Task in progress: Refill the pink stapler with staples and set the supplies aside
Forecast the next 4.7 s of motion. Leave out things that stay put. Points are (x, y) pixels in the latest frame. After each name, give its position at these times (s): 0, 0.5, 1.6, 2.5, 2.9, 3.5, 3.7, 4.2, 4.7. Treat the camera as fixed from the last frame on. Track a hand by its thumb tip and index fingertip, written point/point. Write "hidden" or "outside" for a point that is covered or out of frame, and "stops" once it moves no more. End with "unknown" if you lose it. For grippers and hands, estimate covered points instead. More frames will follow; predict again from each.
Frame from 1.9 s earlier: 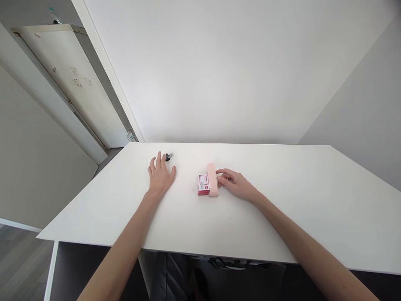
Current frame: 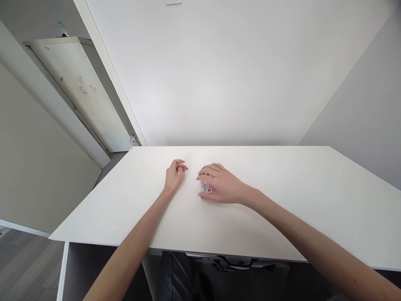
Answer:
pink stapler: hidden hidden (277, 167) (301, 182) stops
red and white staple box: (206, 186) (202, 194) (270, 190) (284, 192) stops
small black-headed key: hidden hidden (226, 174) (244, 169) (266, 172) (272, 172) stops
left hand: (180, 170)/(184, 163) (182, 173)/(187, 167) (184, 174)/(188, 168) (184, 174)/(190, 169) stops
right hand: (201, 194)/(198, 184) (202, 199)/(204, 193) (276, 192)/(271, 193) (248, 174)/(244, 176) (262, 167)/(261, 166) (262, 172)/(262, 162) (262, 177)/(260, 165) (258, 181)/(249, 171) (250, 183)/(248, 172)

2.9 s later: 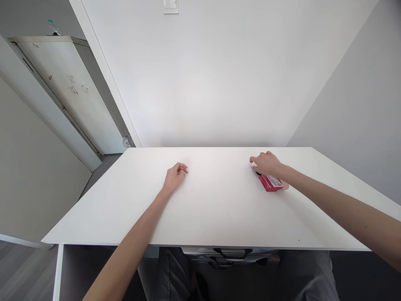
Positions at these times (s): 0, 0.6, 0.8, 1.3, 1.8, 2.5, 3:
right hand: (254, 166)/(253, 165) (254, 171)/(253, 162) (254, 175)/(252, 164) (250, 179)/(242, 170) (243, 181)/(241, 171) (246, 177)/(246, 169) (227, 172)/(226, 166)

